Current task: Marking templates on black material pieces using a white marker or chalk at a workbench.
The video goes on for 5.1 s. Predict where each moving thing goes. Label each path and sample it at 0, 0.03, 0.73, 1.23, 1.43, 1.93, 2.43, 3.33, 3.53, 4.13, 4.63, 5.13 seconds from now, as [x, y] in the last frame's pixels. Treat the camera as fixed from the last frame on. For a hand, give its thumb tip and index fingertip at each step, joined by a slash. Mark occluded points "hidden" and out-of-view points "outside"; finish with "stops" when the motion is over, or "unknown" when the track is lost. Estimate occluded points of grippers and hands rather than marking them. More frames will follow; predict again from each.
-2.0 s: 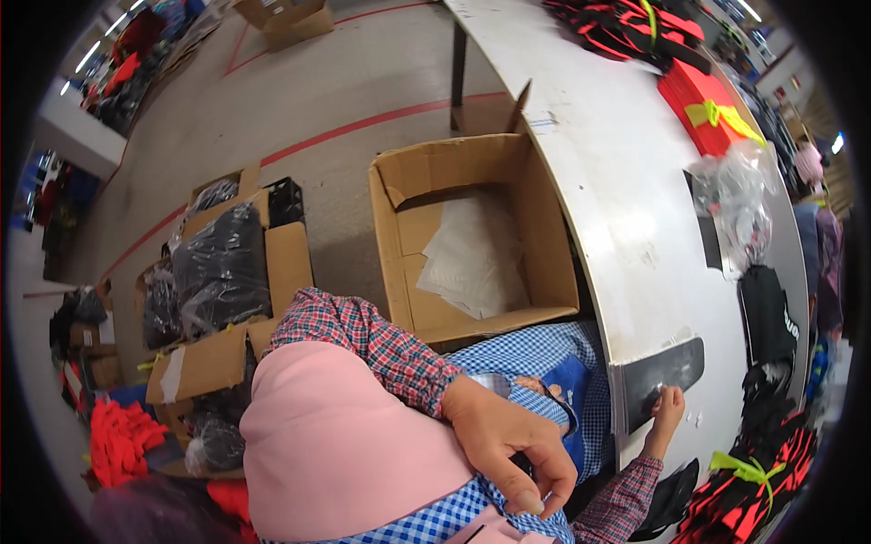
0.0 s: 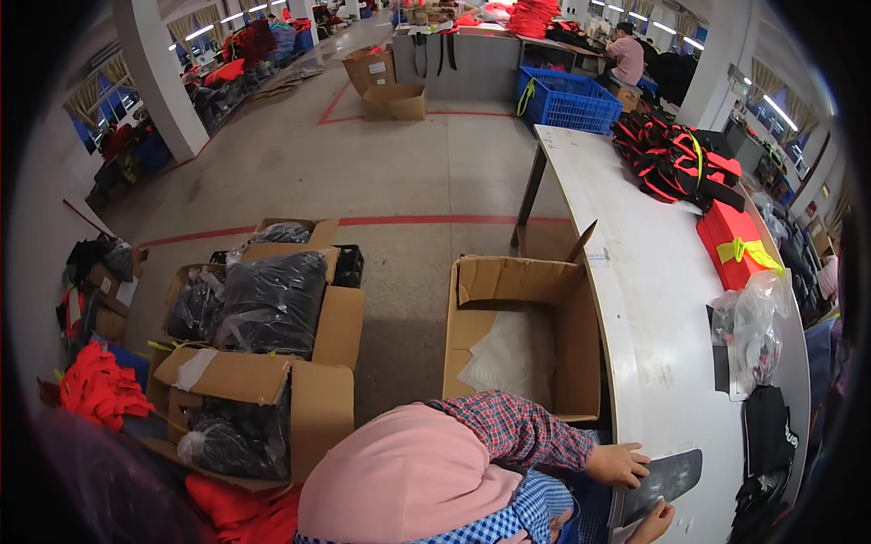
translucent white tapered sheet: hidden hidden hidden hidden [663, 465] [653, 475] [662, 471] [532, 345] [505, 339] [525, 351] [564, 371] [564, 371]
left hand: [621, 490]/[633, 487] [622, 490]/[633, 487] [611, 479]/[634, 476] [619, 483]/[650, 462] [640, 466]/[656, 450] [641, 473]/[648, 461] [641, 468]/[644, 458] [515, 351]/[510, 349] [502, 363]/[496, 362] [519, 355]/[519, 339] [622, 473]/[647, 459] [615, 475]/[636, 469]
right hand: [665, 498]/[663, 502] [665, 498]/[663, 503] [659, 498]/[652, 502] [659, 505]/[652, 508] [664, 509]/[656, 509] [665, 510]/[658, 507] [665, 513]/[658, 511] [658, 501]/[650, 507] [660, 503]/[652, 507] [657, 507]/[652, 509] [654, 508]/[646, 512] [650, 510]/[644, 513]

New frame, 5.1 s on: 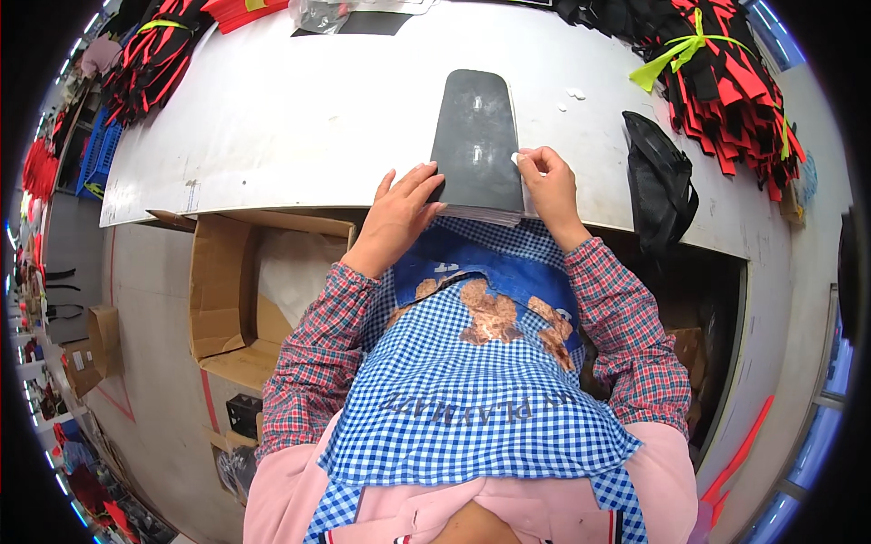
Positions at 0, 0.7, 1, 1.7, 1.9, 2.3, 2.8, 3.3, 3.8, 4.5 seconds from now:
small white chalk piece: [516, 158] [514, 163] [511, 149] [480, 144] [473, 148] [476, 150] [482, 152] [485, 102] stops
left hand: [439, 209]/[441, 178] [434, 204]/[439, 176] [450, 166]/[449, 135] [461, 165]/[465, 136] stops
right hand: [519, 157]/[522, 163] [519, 162]/[521, 166] [515, 151]/[517, 160] [481, 143]/[493, 154] [476, 148]/[493, 156] [479, 151]/[494, 159] [481, 149]/[493, 158] [486, 97]/[492, 107] stops

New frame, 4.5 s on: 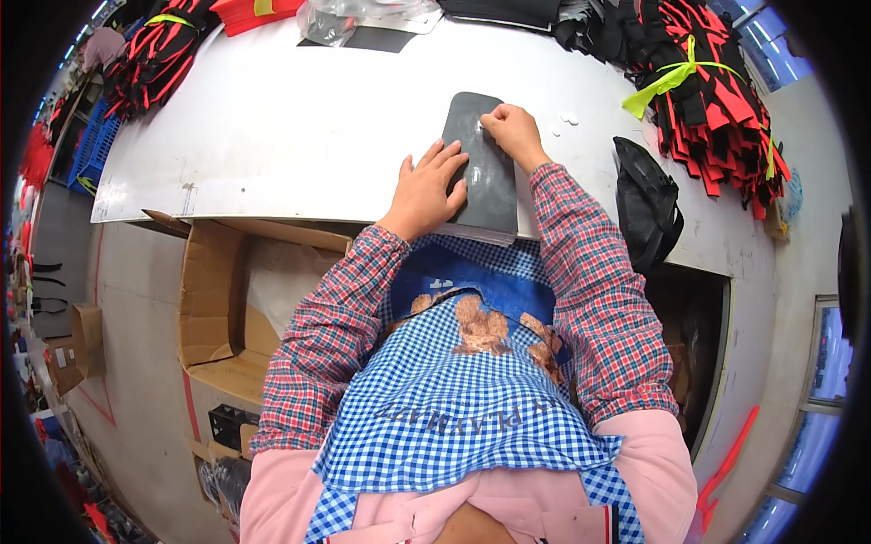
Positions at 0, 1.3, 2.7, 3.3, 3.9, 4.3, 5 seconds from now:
dark gray slotted template: [480, 160] [544, 162] [504, 171] [500, 174] [499, 174] [500, 176] [477, 166]
small white chalk piece: [482, 122] [561, 167] [523, 181] [518, 184] [525, 184] [526, 186] [492, 163]
translucent white tapered sheet: hidden [473, 154] [463, 161] [448, 157] [284, 288] [290, 295] [283, 282]
right hand: [483, 119]/[491, 127] [568, 167]/[556, 169] [531, 182]/[515, 182] [527, 184]/[513, 186] [529, 181]/[515, 182] [529, 182]/[515, 183] [500, 161]/[498, 169]

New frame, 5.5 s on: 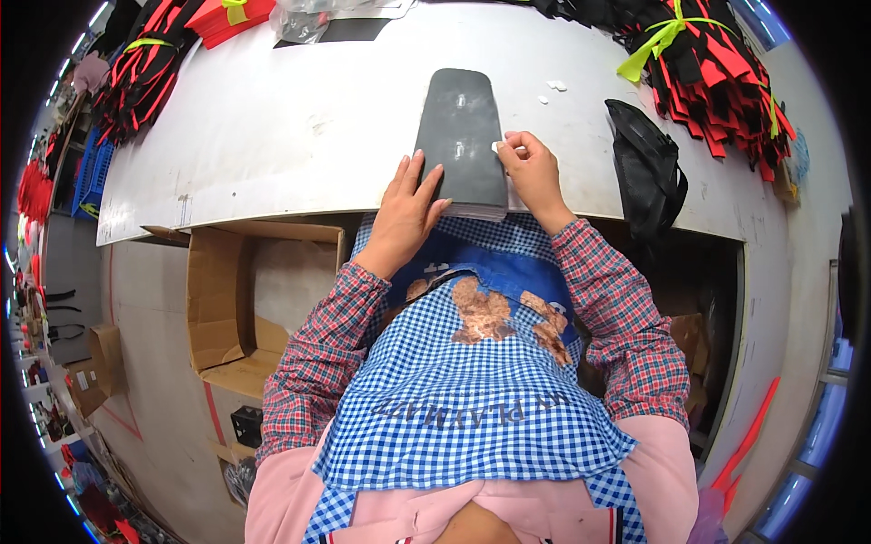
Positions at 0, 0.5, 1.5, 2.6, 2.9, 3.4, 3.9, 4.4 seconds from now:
small white chalk piece: [495, 147] [494, 148] [465, 134] [460, 149] [465, 144] [465, 144] [470, 99] [462, 102]
left hand: [445, 203]/[440, 168] [442, 201]/[433, 166] [447, 159]/[446, 132] unknown
right hand: [499, 145]/[503, 150] [498, 146]/[501, 151] [469, 133]/[471, 140] [463, 151]/[472, 153] [467, 146]/[474, 151] [466, 147]/[475, 153] [469, 99]/[474, 106] [461, 100]/[472, 109]

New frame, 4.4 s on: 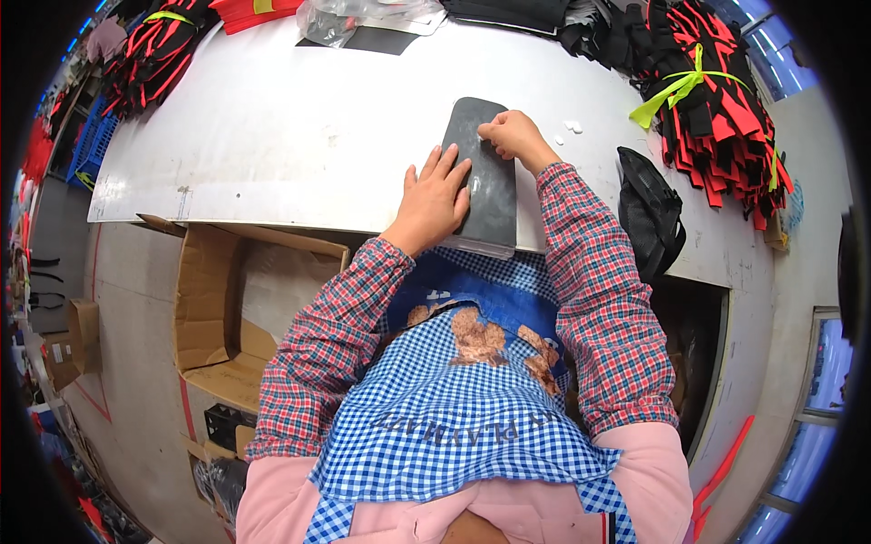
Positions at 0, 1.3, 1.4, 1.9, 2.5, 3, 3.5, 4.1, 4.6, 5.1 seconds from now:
dark gray slotted template: [479, 171] [493, 161] [519, 159] [520, 190] [512, 184] [504, 183] [504, 183] [497, 183] stops
small white chalk piece: [480, 132] [493, 167] [533, 156] [541, 208] [528, 195] [521, 196] [529, 195] [521, 194] [519, 198] [520, 191]
translucent white tapered sheet: hidden hidden [475, 184] [473, 171] [469, 165] [342, 168] [257, 304] [289, 303] stops
right hand: [480, 129]/[489, 140] [487, 180]/[489, 186] [530, 161]/[526, 167] [543, 207]/[528, 209] [534, 195]/[522, 199] [526, 199]/[517, 200] [531, 197]/[521, 196] [524, 197]/[518, 195] [524, 200]/[514, 201] [523, 193]/[518, 195]

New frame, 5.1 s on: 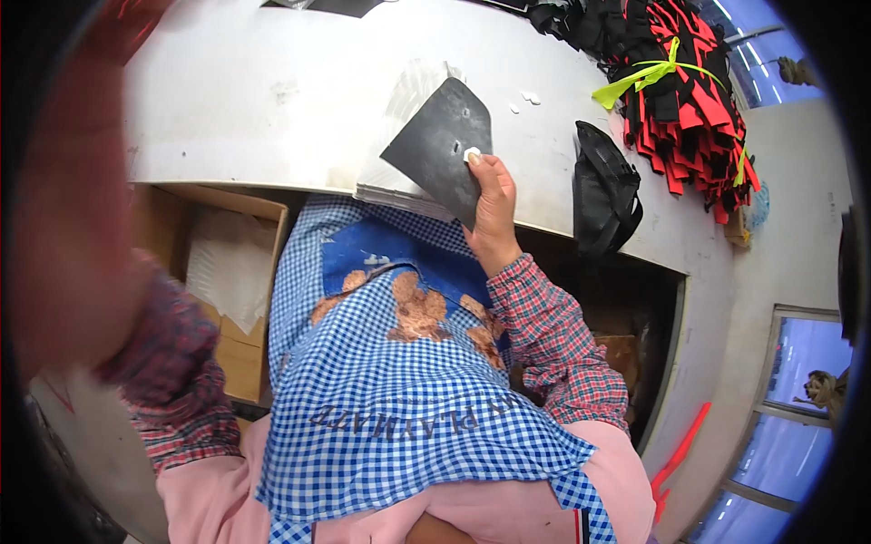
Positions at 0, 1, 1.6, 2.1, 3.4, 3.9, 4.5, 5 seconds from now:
dark gray slotted template: [444, 147] [475, 145] [453, 127] [428, 128] stops
small white chalk piece: [471, 154] [497, 150] [466, 140] [466, 140] [461, 151] [461, 147] [466, 142] [464, 139]
left hand: [167, 162]/[180, 104] [390, 191]/[391, 154] [390, 153]/[389, 128] [381, 162]/[378, 137] [402, 199]/[389, 147] stops
right hand: [474, 156]/[469, 158] [497, 153]/[496, 157] [466, 145]/[469, 150] [464, 141]/[466, 149] [461, 155]/[464, 160] [461, 150]/[463, 157] [466, 145]/[468, 151] [465, 142]/[466, 149]

